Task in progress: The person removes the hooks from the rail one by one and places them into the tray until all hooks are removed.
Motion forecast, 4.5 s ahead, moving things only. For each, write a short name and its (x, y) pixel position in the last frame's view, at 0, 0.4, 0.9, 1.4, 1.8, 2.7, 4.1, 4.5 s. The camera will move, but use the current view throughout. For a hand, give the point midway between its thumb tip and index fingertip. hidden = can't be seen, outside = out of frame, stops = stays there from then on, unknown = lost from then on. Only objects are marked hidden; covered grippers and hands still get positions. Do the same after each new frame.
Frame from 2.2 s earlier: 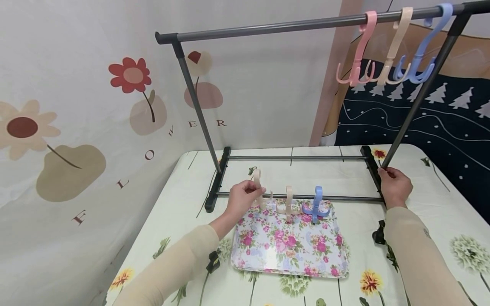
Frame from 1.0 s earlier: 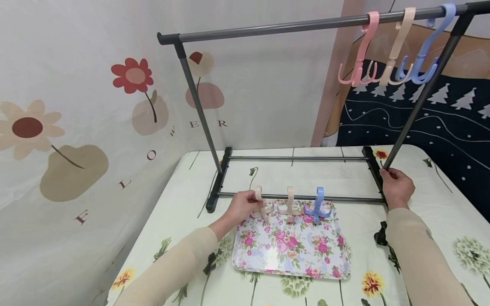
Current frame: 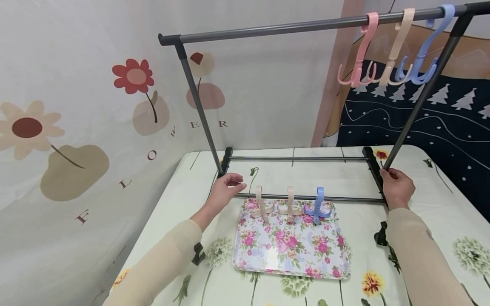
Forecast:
left hand: (238, 183) (220, 167) (204, 153) (206, 149) (210, 152) stops
right hand: (380, 170) (380, 170) (380, 170) (380, 169) (380, 170) (381, 171) (432, 60) (428, 43)

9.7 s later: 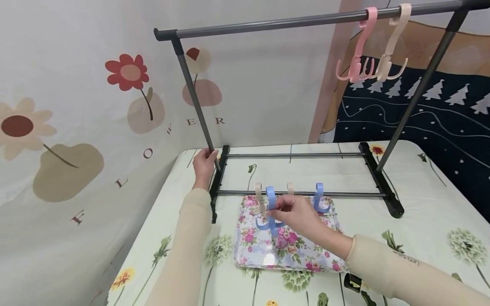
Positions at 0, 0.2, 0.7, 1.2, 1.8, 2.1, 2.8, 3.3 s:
blue plastic hook: (272, 212) (269, 220) (261, 231) (256, 237) stops
right hand: (264, 215) (261, 222) (253, 231) (250, 237) (251, 233) (257, 225) (290, 177) (345, 110)

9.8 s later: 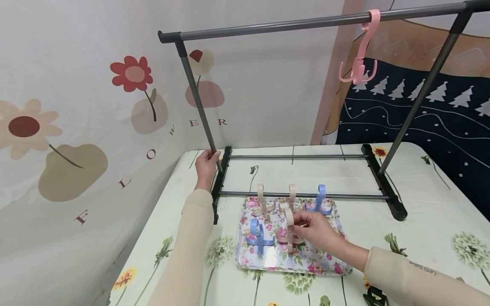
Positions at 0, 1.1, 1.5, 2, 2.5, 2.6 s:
right hand: (283, 228) (292, 223) (303, 201) (339, 126) (358, 75) (361, 67)

